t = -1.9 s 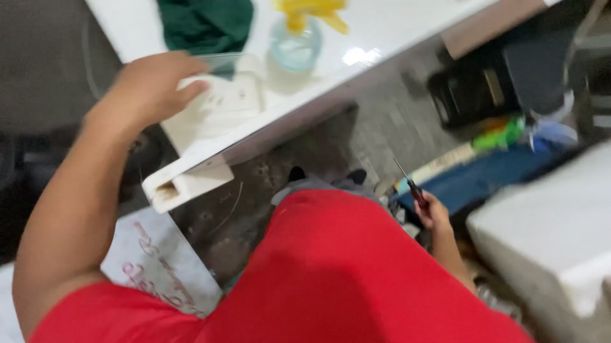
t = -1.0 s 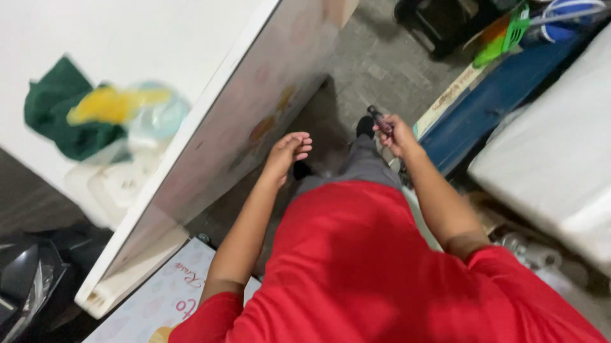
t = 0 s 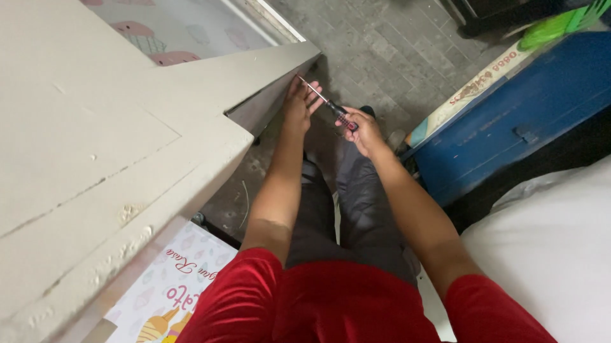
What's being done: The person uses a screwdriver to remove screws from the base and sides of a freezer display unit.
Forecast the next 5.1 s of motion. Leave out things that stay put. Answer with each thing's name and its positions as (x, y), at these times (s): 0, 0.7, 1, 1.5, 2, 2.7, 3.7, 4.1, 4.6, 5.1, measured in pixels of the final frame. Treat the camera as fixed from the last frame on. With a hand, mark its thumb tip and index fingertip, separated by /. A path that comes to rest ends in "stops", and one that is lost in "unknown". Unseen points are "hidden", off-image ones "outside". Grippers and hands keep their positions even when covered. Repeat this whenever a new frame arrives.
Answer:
screwdriver with black and red handle: (333, 107) (331, 106) (330, 104) (321, 103) (326, 102) (324, 108) (325, 113) (325, 115) stops
left hand: (303, 85)/(300, 75) (302, 84)/(298, 73) (298, 84)/(296, 75) (304, 83)/(313, 84) (302, 81)/(312, 82) (300, 83)/(310, 84) (296, 84)/(307, 86) (293, 85)/(304, 86) (291, 85)/(302, 85) (290, 88)/(295, 81)
right hand: (348, 116)/(342, 107) (348, 114)/(339, 107) (351, 106)/(340, 111) (332, 113)/(337, 101) (338, 114)/(347, 101) (358, 111)/(332, 121) (350, 117)/(343, 131) (348, 119)/(341, 127) (337, 135)/(341, 122) (342, 128)/(341, 120)

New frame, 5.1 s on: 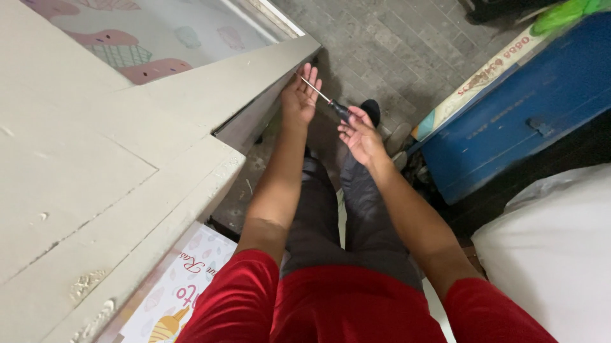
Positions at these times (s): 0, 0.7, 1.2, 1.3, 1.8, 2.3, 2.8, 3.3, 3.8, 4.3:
screwdriver with black and red handle: (334, 106) (328, 110) (333, 109) (338, 110) (355, 132) (374, 173) (382, 155) (370, 185) (349, 195) (352, 205)
left hand: (297, 75)/(302, 67) (289, 75)/(294, 73) (291, 74)/(294, 77) (293, 73)/(295, 76) (295, 79)/(298, 84) (220, 265)/(227, 266) outside outside (269, 218)/(265, 205) (260, 216)/(255, 221)
right hand: (352, 116)/(351, 107) (351, 113)/(343, 117) (343, 128)/(350, 111) (347, 129)/(352, 112) (370, 147)/(370, 138) (381, 170)/(380, 175) (389, 150)/(382, 159) (379, 194)/(376, 188) (348, 202)/(355, 197) (351, 213)/(355, 211)

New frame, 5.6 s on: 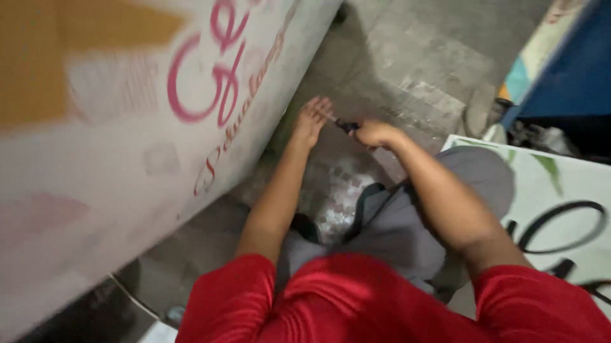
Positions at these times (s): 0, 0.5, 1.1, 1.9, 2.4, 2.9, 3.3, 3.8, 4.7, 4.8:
screwdriver with black and red handle: (342, 124) (333, 109) (330, 112) stops
left hand: (310, 103)/(318, 98) (308, 85)/(309, 76) (307, 92)/(302, 79) (303, 94)/(300, 82) (313, 93)/(319, 93) (311, 95)/(319, 95) (310, 94)/(318, 95) (307, 94)/(315, 94) stops
right hand: (357, 134)/(357, 135) (339, 119)/(330, 111) (342, 116)/(334, 116) (343, 111)/(337, 118) (334, 124)/(338, 113) (348, 138)/(349, 120) (347, 131)/(345, 128) (345, 135)/(341, 133) (342, 125)/(341, 125) (341, 126)/(340, 126)

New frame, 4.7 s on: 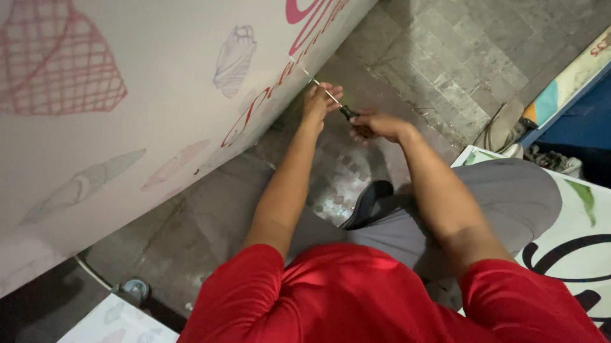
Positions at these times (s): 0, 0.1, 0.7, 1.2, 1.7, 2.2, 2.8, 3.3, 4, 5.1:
left hand: (321, 83)/(329, 85) (321, 82)/(329, 83) (318, 81)/(327, 83) (317, 81)/(327, 83) (319, 82)/(328, 83) (320, 82)/(330, 80) (331, 88)/(335, 89) (325, 86)/(333, 88) (332, 93)/(335, 90) (323, 91)/(331, 91)
right hand: (354, 120)/(352, 121) (352, 121)/(351, 122) (363, 114)/(352, 139) (376, 111)/(363, 126) (372, 125)/(360, 137) (377, 130)/(360, 141) (377, 128)/(359, 141) (372, 126)/(359, 139) (360, 133)/(365, 128) (364, 134)/(368, 126)

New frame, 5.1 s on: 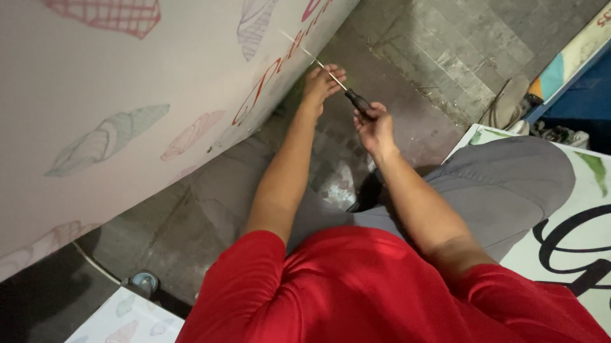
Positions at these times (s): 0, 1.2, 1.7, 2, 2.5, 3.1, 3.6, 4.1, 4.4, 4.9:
screwdriver with black and red handle: (349, 94) (348, 96) (385, 84) (418, 89) (416, 93) (573, 128) hidden hidden hidden hidden
left hand: (327, 68)/(335, 68) (312, 64)/(317, 63) (314, 79)/(319, 83) (319, 143)/(315, 147) (256, 185)/(253, 187) unknown
right hand: (370, 112)/(374, 104) (377, 100)/(371, 104) (420, 84)/(417, 85) (431, 73)/(427, 67) (422, 80)/(420, 76) outside unknown

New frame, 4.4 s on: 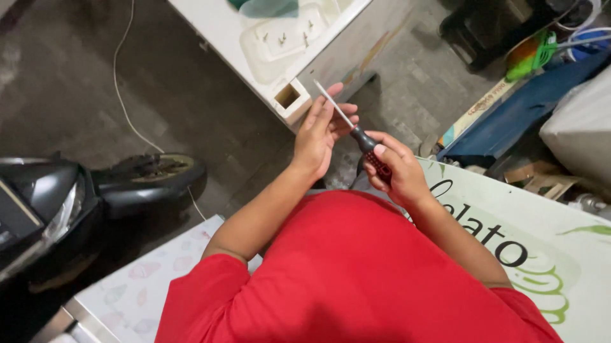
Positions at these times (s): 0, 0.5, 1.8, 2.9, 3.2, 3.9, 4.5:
screwdriver with black and red handle: (356, 132) (369, 126) (364, 129) (372, 132) (371, 128) stops
small metal screw: (312, 72) (312, 72) (314, 83) (323, 81) (322, 79) stops
left hand: (328, 104)/(336, 88) (338, 102)/(343, 85) (331, 104)/(343, 106) (336, 100)/(351, 102) (334, 97)/(350, 98) (329, 95)/(345, 94) (324, 89)/(339, 88)
right hand: (381, 148)/(364, 131) (396, 135)/(375, 123) (377, 159)/(377, 126) (379, 164)/(380, 127) (402, 136)/(369, 139) (380, 153)/(381, 123) (383, 149)/(376, 129)

